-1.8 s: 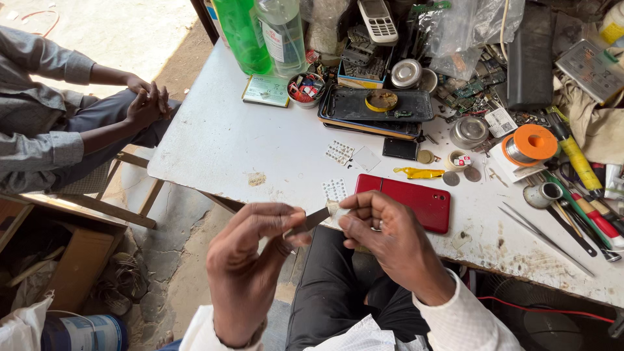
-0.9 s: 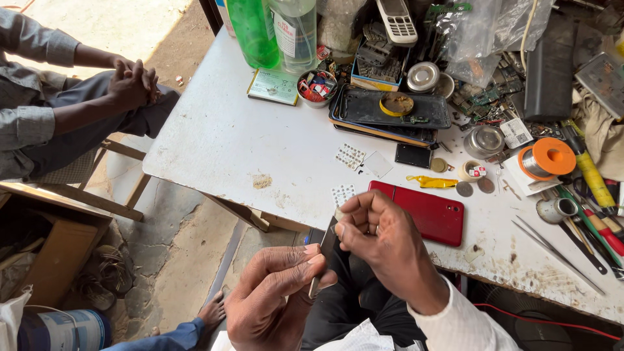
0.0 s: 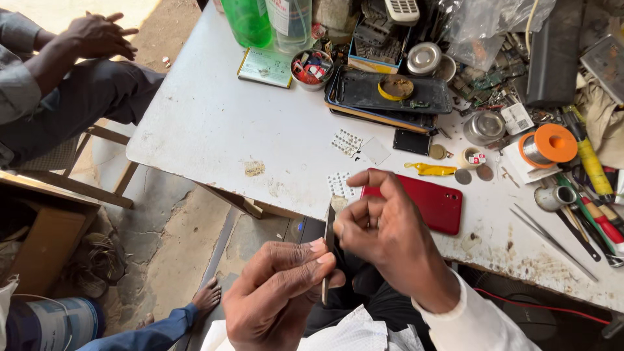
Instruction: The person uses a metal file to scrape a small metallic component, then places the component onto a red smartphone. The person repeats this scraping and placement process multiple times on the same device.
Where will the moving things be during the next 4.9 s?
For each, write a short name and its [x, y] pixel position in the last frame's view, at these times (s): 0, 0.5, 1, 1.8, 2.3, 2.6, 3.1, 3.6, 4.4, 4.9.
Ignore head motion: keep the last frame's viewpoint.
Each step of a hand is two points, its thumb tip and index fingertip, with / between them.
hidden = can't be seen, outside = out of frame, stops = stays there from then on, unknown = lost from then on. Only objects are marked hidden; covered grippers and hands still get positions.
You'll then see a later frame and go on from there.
left hand: [330, 276]/[327, 260] [326, 281]/[326, 261] [329, 285]/[329, 265] [329, 288]/[329, 261] [326, 290]/[331, 263] [325, 286]/[327, 260] [330, 287]/[329, 259] [325, 282]/[331, 257] [326, 277]/[322, 253] [326, 282]/[327, 259]
right hand: [342, 227]/[353, 186] [343, 226]/[352, 187] [336, 222]/[348, 181] [340, 230]/[349, 189] [340, 220]/[347, 186] [344, 232]/[350, 199] [345, 232]/[349, 196] [331, 231]/[339, 187] [349, 212]/[339, 206] [342, 217]/[336, 210]

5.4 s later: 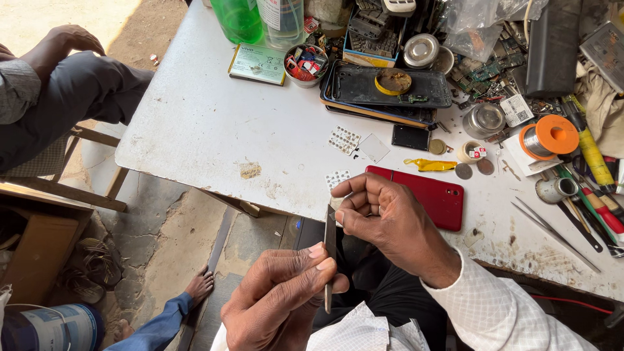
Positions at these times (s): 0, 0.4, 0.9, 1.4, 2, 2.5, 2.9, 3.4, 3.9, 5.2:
flat metal file: [330, 253] [329, 254] [331, 253] [332, 253] [331, 252] [330, 251] [330, 250] [331, 250] [322, 245] [262, 143]
tiny metallic component: hidden hidden hidden hidden hidden hidden hidden hidden [358, 202] [372, 233]
left hand: [332, 292]/[336, 268] [331, 295]/[331, 266] [333, 281]/[333, 261] [333, 287]/[333, 267] [330, 282]/[332, 262] [327, 279]/[336, 259] [329, 282]/[328, 262] [329, 279]/[328, 257] [322, 275]/[314, 255] [362, 236]/[370, 232]
right hand: [340, 218]/[336, 199] [330, 228]/[331, 185] [347, 234]/[349, 189] [352, 233]/[353, 194] [342, 222]/[342, 185] [343, 223]/[344, 187] [338, 222]/[339, 186] [342, 224]/[342, 189] [366, 198]/[366, 171] [382, 246]/[374, 235]

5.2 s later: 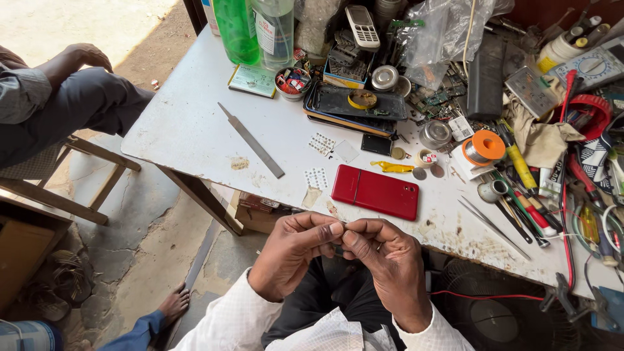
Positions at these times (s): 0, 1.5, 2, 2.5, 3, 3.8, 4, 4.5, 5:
tiny metallic component: [343, 226] [339, 260] [341, 266] hidden hidden hidden hidden hidden [406, 191]
red smartphone: [375, 192] [375, 192] [375, 192] [375, 192] [375, 192] [371, 196] [412, 247] [350, 188] [358, 192]
left hand: [334, 226]/[341, 225] [327, 267]/[327, 252] [318, 261]/[327, 255] [295, 262]/[291, 238] [335, 264]/[324, 241] [373, 230]/[382, 200] [386, 216]/[380, 183] [355, 220]/[351, 191] [363, 222]/[369, 191]
right hand: [351, 237]/[346, 230] [352, 261]/[347, 258] [351, 269]/[346, 266] [447, 219]/[449, 216] [452, 230]/[458, 227] [449, 235]/[450, 229] [450, 235]/[451, 227] [416, 204]/[413, 196] [413, 196]/[411, 184]

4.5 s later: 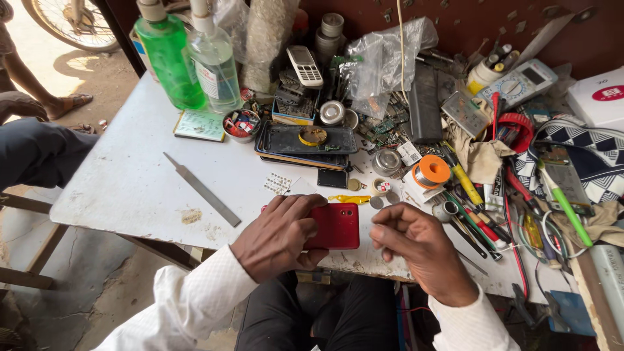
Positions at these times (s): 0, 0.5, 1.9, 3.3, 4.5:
red smartphone: [312, 226] [319, 231] [324, 237] stops
left hand: [321, 257]/[314, 228] [329, 258]/[330, 228] [332, 253]/[348, 218] [334, 253]/[358, 216] [334, 259]/[356, 222]
right hand: [379, 232]/[375, 223] [375, 224]/[372, 212] [367, 225]/[366, 213] [374, 228]/[371, 214] [373, 234]/[372, 219]

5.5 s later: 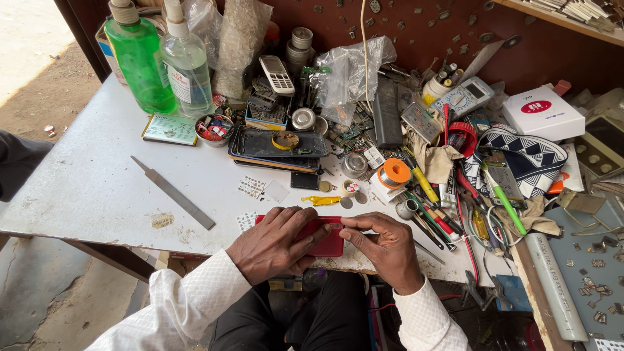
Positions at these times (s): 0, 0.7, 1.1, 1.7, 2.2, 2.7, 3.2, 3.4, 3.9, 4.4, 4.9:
flat metal file: [175, 194] [175, 194] [175, 194] [175, 194] [175, 194] [175, 194] [165, 202] [163, 214] [162, 210] [146, 246] [152, 261]
tiny metallic component: [337, 227] [336, 227] [335, 227] [349, 226] hidden hidden hidden hidden hidden [216, 226] [209, 235]
left hand: [309, 262]/[329, 224] [309, 264]/[329, 224] [309, 263]/[329, 224] [310, 264]/[322, 235] [313, 264]/[325, 237] [135, 171]/[157, 155] [123, 178]/[136, 179] [116, 196]/[123, 184] [106, 205]/[108, 202] [110, 256]/[116, 246] [160, 277]/[144, 264]
right hand: [346, 235]/[343, 223] [344, 234]/[342, 225] [344, 233]/[342, 224] [356, 227]/[355, 224] [375, 235]/[369, 216] [382, 231]/[377, 224] [331, 251]/[318, 239] [270, 241]/[254, 239] [249, 267]/[235, 265] [224, 223]/[210, 219] [212, 232]/[203, 222]

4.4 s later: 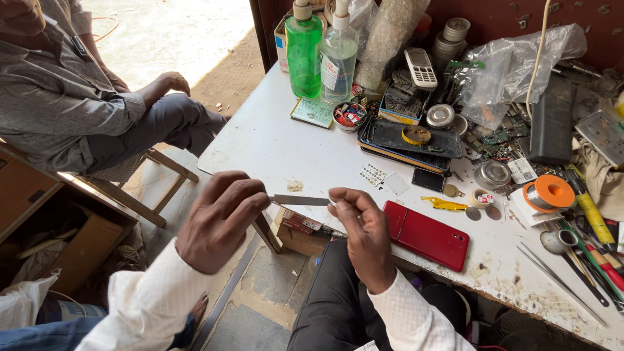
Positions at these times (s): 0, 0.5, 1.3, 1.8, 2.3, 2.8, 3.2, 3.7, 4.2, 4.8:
flat metal file: [291, 200] [289, 214] [310, 233] [308, 230] stops
tiny metallic component: [332, 203] [324, 209] [334, 215] [327, 220] [324, 221] [326, 227] [326, 211] [325, 207] [328, 210] hidden
left hand: [255, 204]/[261, 197] [284, 232]/[276, 217] [318, 263]/[314, 246] [313, 265]/[315, 247] [311, 262]/[313, 243] [310, 260]/[314, 244] [314, 267]/[315, 246] [314, 262]/[318, 243] stops
right hand: [340, 202]/[328, 196] [328, 207]/[321, 197] [337, 217]/[335, 220] [327, 219]/[327, 224] [321, 217]/[321, 222] [325, 220]/[325, 226] [329, 217]/[332, 222] [328, 214]/[330, 221] [336, 217]/[337, 221] [330, 217]/[331, 222]

